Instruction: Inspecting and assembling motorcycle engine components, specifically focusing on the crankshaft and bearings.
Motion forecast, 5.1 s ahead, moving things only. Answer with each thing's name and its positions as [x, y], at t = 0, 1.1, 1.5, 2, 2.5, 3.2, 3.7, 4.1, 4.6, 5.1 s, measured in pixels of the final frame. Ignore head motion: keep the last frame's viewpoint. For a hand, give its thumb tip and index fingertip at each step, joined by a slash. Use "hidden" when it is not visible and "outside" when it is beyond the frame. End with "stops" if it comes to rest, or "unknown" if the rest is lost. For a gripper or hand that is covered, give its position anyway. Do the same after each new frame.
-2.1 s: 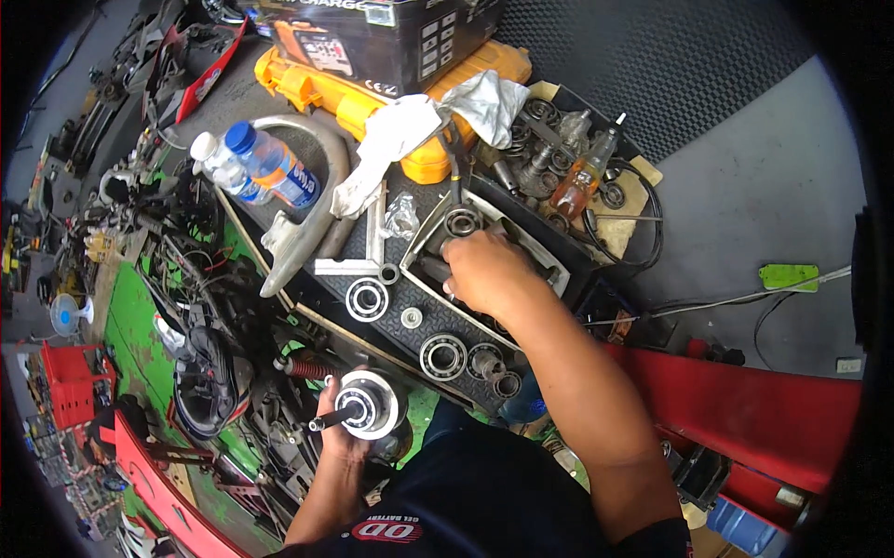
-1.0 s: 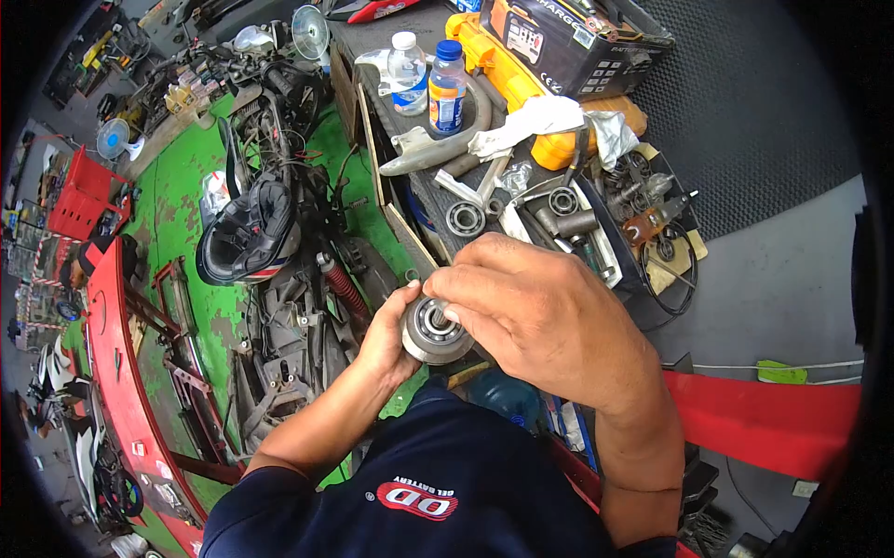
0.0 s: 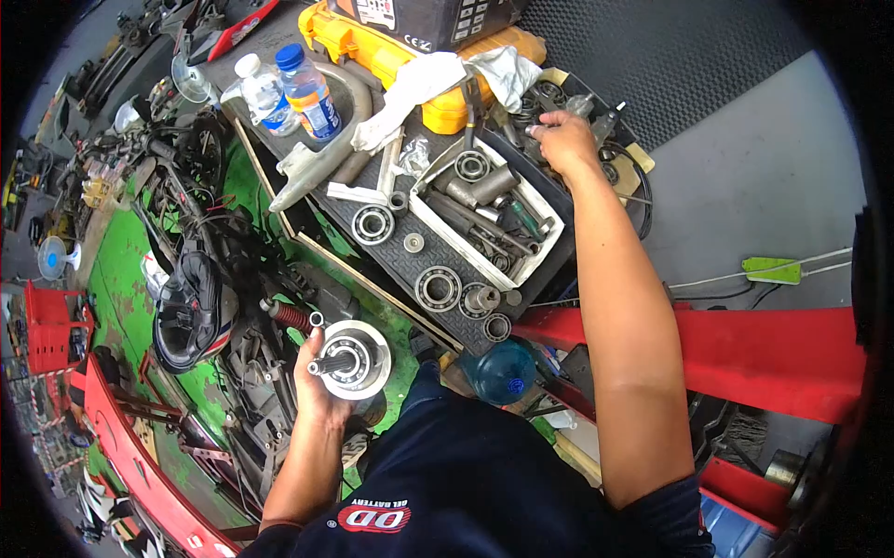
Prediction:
crankshaft with bearing and connecting rod: [349, 360] [356, 368] [356, 367] [359, 366] [366, 375] [421, 398] [457, 483] [471, 523] [488, 516] [531, 481]
left hand: [315, 326]/[341, 328] [321, 331]/[357, 330] [324, 330]/[359, 331] [328, 330]/[365, 332] [333, 340]/[367, 340] [381, 373]/[409, 361] [417, 473]/[443, 465] [434, 509]/[451, 495] [454, 506]/[479, 495] [485, 515]/[469, 484]
right hand: [535, 129]/[543, 122] [546, 128]/[558, 123] [542, 139]/[552, 135] [469, 205]/[472, 201] [492, 168]/[506, 175] [478, 143]/[495, 141] [491, 509]/[430, 460] [478, 557]/[438, 502] [482, 518]/[468, 497] [545, 467]/[529, 460]

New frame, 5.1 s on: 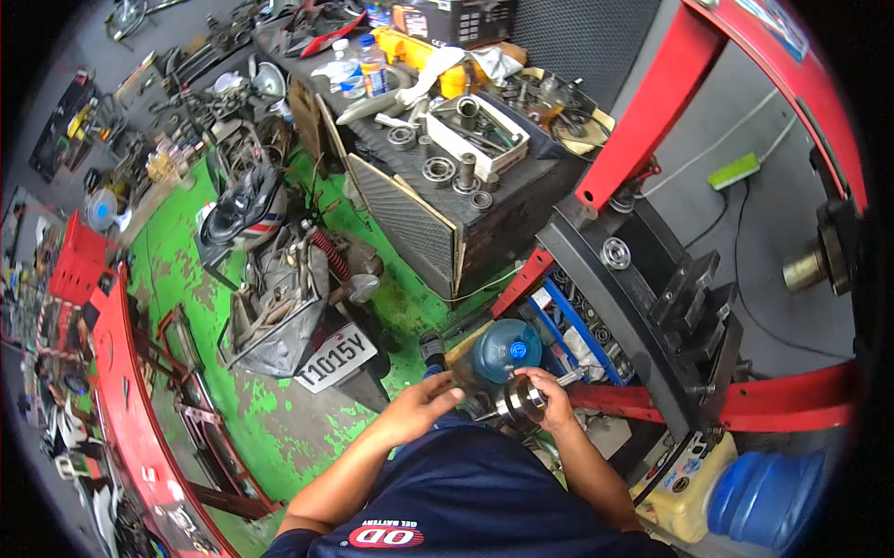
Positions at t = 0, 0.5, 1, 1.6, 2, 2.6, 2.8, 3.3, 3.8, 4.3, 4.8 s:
crankshaft with bearing and connecting rod: [521, 400] [553, 445] [570, 466] [546, 385] [484, 365] [441, 381] [435, 398] [416, 387] [399, 357] [391, 320] [390, 289]
long steel tube: hidden hidden hidden hidden hidden [575, 294] [584, 297] [518, 352] [508, 175] [494, 147] [502, 143]
left hand: [460, 395]/[449, 372] [408, 358]/[409, 344] [394, 275]/[387, 254] [541, 343]/[543, 361] [467, 346]/[490, 352] [424, 357]/[444, 363] [415, 373]/[431, 381] [393, 358]/[414, 364] [369, 323]/[398, 328] [365, 289]/[390, 296] [365, 259]/[394, 269]
right hand: [536, 380]/[519, 374] [574, 432]/[565, 429] [594, 454]/[581, 450] [559, 371]/[558, 361] [476, 358]/[486, 339] [574, 295]/[584, 298] [576, 293]/[584, 304] [529, 342]/[514, 350] [500, 184]/[499, 171] [504, 154]/[507, 148] [459, 140]/[459, 138]

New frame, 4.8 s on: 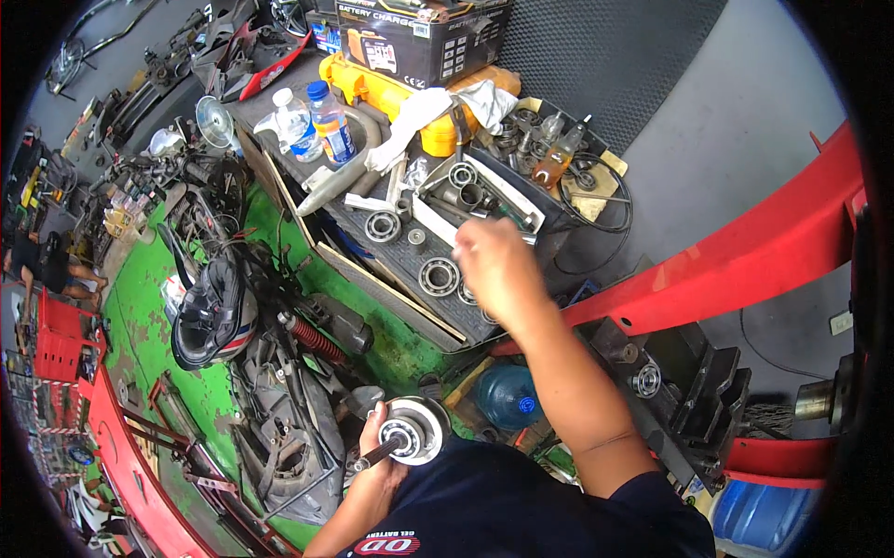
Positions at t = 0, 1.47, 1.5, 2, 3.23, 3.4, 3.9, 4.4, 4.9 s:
crankshaft with bearing and connecting rod: [409, 431] [392, 433] [392, 433] [386, 427] [383, 413] [389, 401] [388, 381] [396, 390] [386, 385]
dull brownish metal sleeve: hidden [466, 246] [463, 241] [440, 237] [448, 242] stops
small steel ball bearing: hidden hidden hidden hidden [515, 124] [501, 122] [352, 375] [380, 389] [379, 388]
left hand: [374, 403]/[407, 405] [357, 405]/[387, 407] [357, 405]/[386, 407] [351, 399]/[383, 401] [349, 385]/[372, 388] [351, 373]/[382, 376] [357, 349]/[385, 337] [359, 355]/[380, 354] [352, 359]/[378, 361]
right hand: [467, 252]/[465, 247] [463, 261]/[473, 247] [459, 256]/[470, 241] [441, 243]/[450, 231] [512, 106]/[516, 123] [514, 102]/[503, 114] [369, 409]/[353, 361] [393, 412]/[361, 357] [457, 231]/[459, 197]

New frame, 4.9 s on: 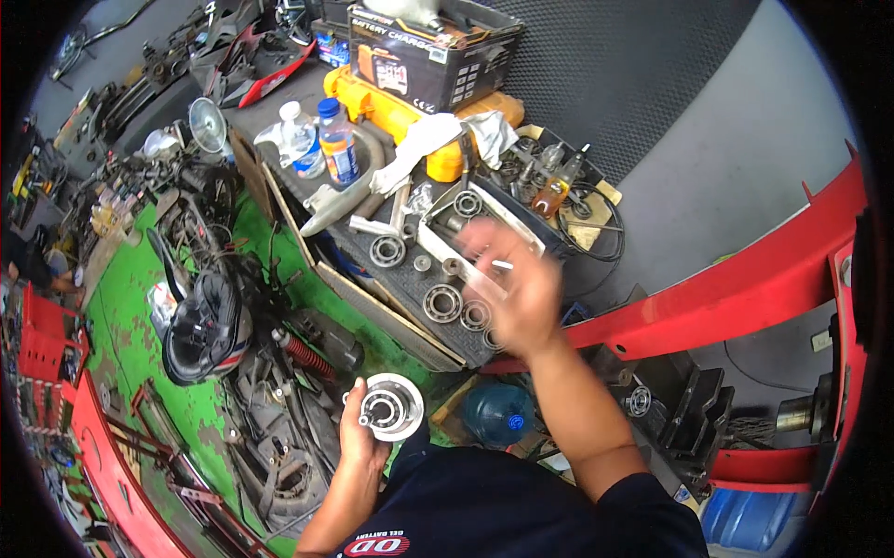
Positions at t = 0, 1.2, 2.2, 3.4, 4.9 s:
crankshaft with bearing and connecting rod: [390, 407] [412, 425] [466, 516] [423, 526] outside
long steel tube: [503, 265] [503, 265] [503, 265] [510, 301] outside
small steel ball bearing: [383, 410] [407, 430] hidden hidden hidden
steel ball bearing: hidden hidden outside [419, 527] outside
left hand: [356, 382]/[382, 384] [380, 401]/[403, 405] [447, 496]/[465, 486] [397, 502]/[417, 504] [451, 549]/[459, 549]
right hand: [477, 268]/[477, 234] [547, 103]/[545, 110] outside [509, 325]/[513, 306] outside/[521, 550]

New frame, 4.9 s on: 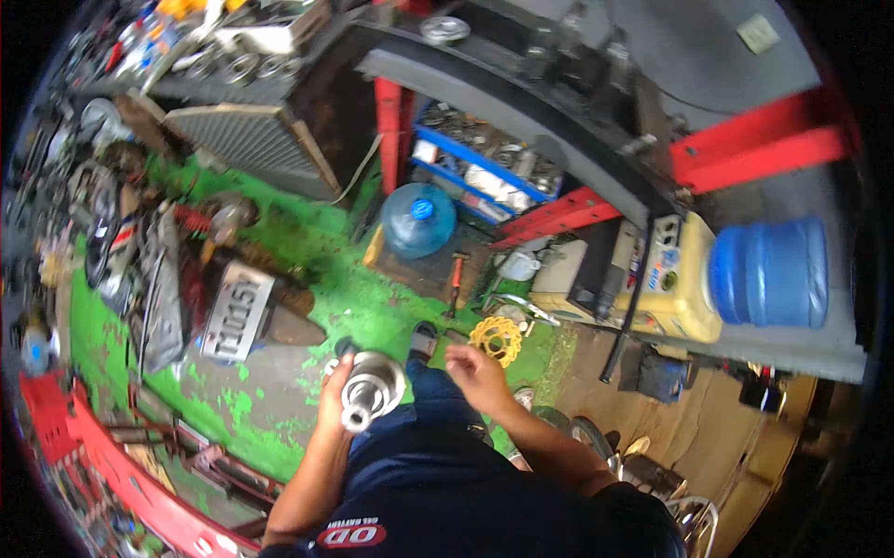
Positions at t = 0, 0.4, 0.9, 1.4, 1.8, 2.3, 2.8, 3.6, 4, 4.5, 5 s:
crankshaft with bearing and connecting rod: [373, 384] [356, 421] [320, 486] outside outside outside outside outside outside outside [172, 537]
long steel tube: [359, 410] [352, 457] [318, 492] outside outside outside outside outside outside outside outside
steel ball bearing: [365, 393] [354, 435] [320, 486] outside outside outside outside outside outside outside [178, 549]
left hand: [343, 357]/[362, 360] [330, 393]/[343, 386] [287, 483]/[300, 472] outside/[292, 555] outside outside outside [248, 550]/[261, 551] [247, 557]/outside outside [168, 543]/[168, 540]
right hand: [450, 363]/[452, 347] [520, 315]/[518, 304] [417, 351]/[411, 346] [414, 402]/[417, 394] [397, 414]/[400, 411] [360, 435]/[366, 426] [366, 432]/[373, 425] [418, 458]/[424, 451] [427, 461]/[433, 457] [366, 440]/[374, 441] [192, 383]/[197, 380]

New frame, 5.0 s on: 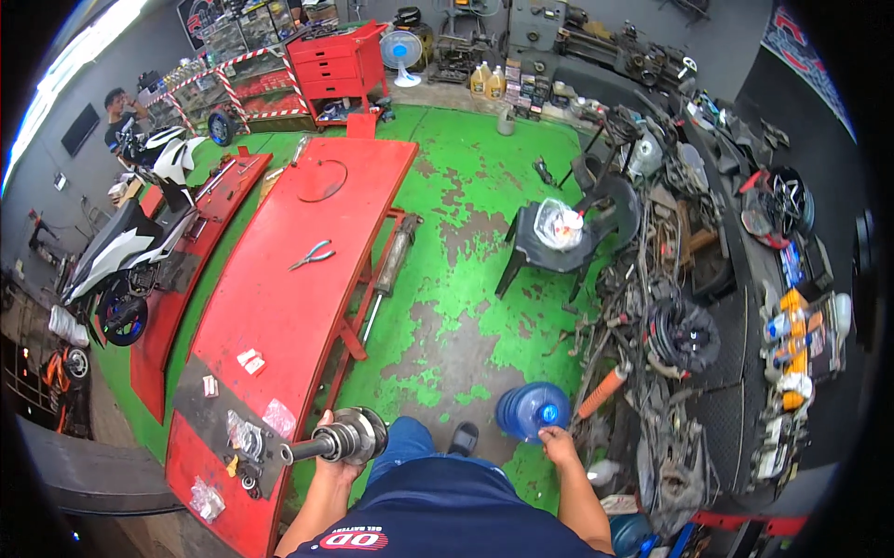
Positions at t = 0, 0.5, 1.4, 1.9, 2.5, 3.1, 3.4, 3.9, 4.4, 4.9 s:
crankshaft with bearing and connecting rod: [355, 437] [376, 278] [434, 118] [427, 84] [419, 65] [377, 63] [370, 71] [363, 85] [362, 126] [372, 145]
long steel tube: [303, 451] [344, 295] [416, 125] [418, 89] [414, 69] [380, 65] [379, 69] [376, 78] [373, 114] hidden
steel ball bearing: [332, 442] [361, 287] [425, 122] [423, 87] [417, 67] [379, 64] [374, 71] [368, 83] [367, 121] hidden
left hand: [325, 407]/[347, 430] [352, 257]/[376, 260] [417, 113]/[432, 113] [413, 81]/[425, 81] [405, 65]/[415, 63] [364, 66]/[369, 65] [359, 76]/[362, 75] [356, 91]/[356, 93] [358, 131]/[361, 136] [368, 158]/[371, 161]
right hand: [540, 436]/[540, 437] [537, 395]/[537, 402] [562, 180]/[562, 183] [542, 146]/[542, 149] [514, 86]/[515, 88] [440, 79]/[442, 81] [403, 83]/[405, 85] [342, 97]/[343, 100] [345, 167]/[342, 174] [343, 229]/[337, 235]

